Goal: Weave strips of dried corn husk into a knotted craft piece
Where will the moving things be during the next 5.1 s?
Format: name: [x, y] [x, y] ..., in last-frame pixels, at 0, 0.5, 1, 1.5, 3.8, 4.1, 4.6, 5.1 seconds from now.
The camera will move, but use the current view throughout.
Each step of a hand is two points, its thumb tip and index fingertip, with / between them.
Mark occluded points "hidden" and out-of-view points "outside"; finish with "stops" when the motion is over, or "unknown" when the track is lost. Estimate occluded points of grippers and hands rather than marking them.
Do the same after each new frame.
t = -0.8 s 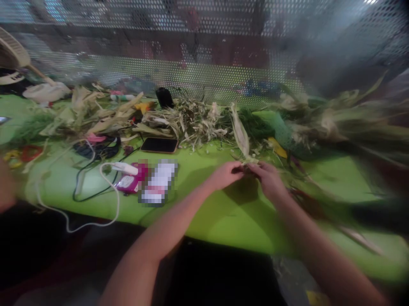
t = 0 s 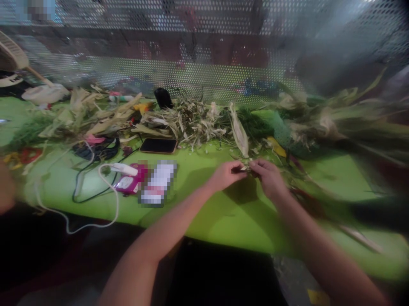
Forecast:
small knotted corn husk piece: [246, 166] [239, 162] [237, 163] [236, 160] [241, 162] stops
left hand: [249, 176]/[246, 175] [239, 161]/[235, 161] [235, 156]/[231, 161] [235, 157]/[231, 157] unknown
right hand: [249, 163]/[253, 170] [242, 169]/[244, 172] [242, 171]/[244, 174] [241, 171]/[241, 172] [236, 179]/[237, 178] stops

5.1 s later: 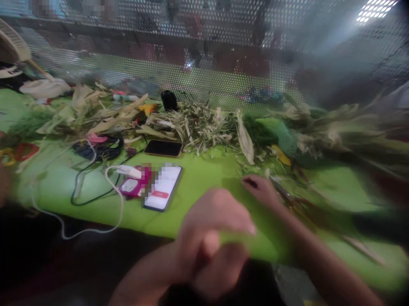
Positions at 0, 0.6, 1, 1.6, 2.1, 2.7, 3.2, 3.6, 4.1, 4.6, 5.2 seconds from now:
left hand: [257, 224]/[264, 227] [240, 154]/[239, 162] [241, 161]/[240, 159] [236, 166]/[237, 166] [229, 156]/[231, 156] [228, 158]/[228, 159] [222, 159]/[226, 158] [222, 155]/[225, 151] stops
right hand: [244, 183]/[241, 185] [255, 174]/[253, 174] [254, 176]/[254, 171] [263, 174]/[261, 172] [265, 174]/[262, 172] [256, 169]/[251, 166] [250, 162]/[250, 163] [254, 160]/[252, 159] [257, 167]/[255, 168] [269, 159]/[265, 157] [264, 161]/[263, 161]

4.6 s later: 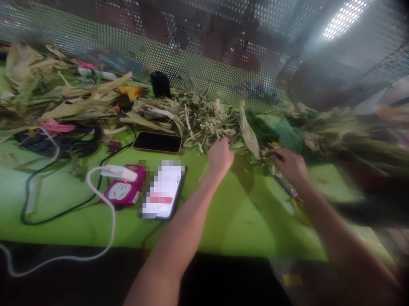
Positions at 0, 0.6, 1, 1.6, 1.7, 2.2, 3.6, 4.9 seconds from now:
right hand: [273, 156]/[268, 154] [269, 157]/[266, 158] [265, 159]/[260, 159] [265, 164]/[263, 166] [269, 163]/[266, 164] [280, 158]/[275, 158] [253, 164]/[250, 165] [246, 154]/[242, 154]

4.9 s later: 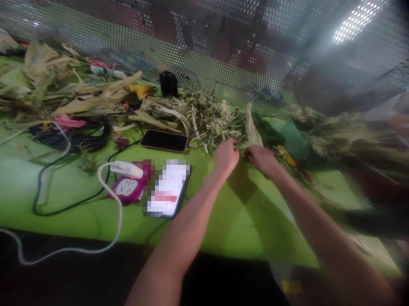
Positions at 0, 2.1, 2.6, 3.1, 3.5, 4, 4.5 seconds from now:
left hand: [235, 150]/[237, 145] [269, 164]/[269, 164] [264, 162]/[264, 162] [263, 162]/[264, 162] [257, 157]/[257, 157] [253, 155]/[253, 155] [250, 154]/[250, 154]

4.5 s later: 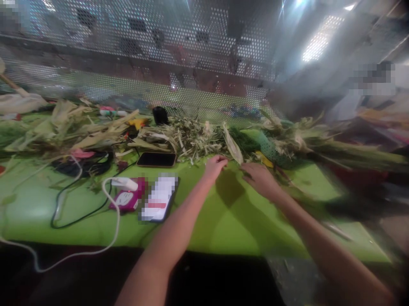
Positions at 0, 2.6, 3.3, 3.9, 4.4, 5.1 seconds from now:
pale dried corn husk bundle: [233, 147] [246, 169] [248, 174] [251, 181] [251, 185] [241, 173]
yellow-handled scissors: hidden hidden [279, 185] [278, 188] [277, 194] [295, 206]
left hand: [228, 161]/[228, 162] [254, 170]/[251, 172] [260, 176]/[260, 175] [261, 183]/[263, 180] [263, 187]/[264, 183] [251, 176]/[251, 174]

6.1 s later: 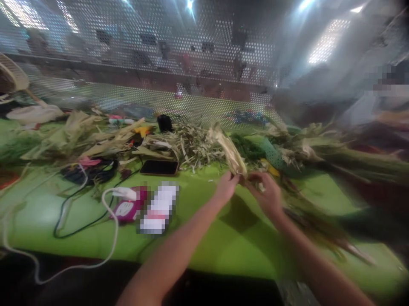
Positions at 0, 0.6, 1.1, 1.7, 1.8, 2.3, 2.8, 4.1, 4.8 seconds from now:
pale dried corn husk bundle: [232, 156] [244, 158] [232, 157] [233, 155] [237, 160] [234, 159] [232, 157] [238, 162] [207, 145]
left hand: [240, 174]/[241, 175] [248, 179]/[245, 181] [242, 176]/[240, 177] [240, 173]/[239, 171] [244, 176]/[242, 175] [239, 176]/[243, 174] [244, 175]/[241, 171] [251, 183]/[246, 173] [215, 162]/[207, 162]
right hand: [247, 184]/[249, 177] [253, 181]/[251, 183] [255, 178]/[253, 182] [252, 182]/[251, 185] [248, 184]/[251, 185] [249, 184]/[252, 186] [248, 187]/[249, 187] [248, 183]/[253, 184] [271, 174]/[275, 175]

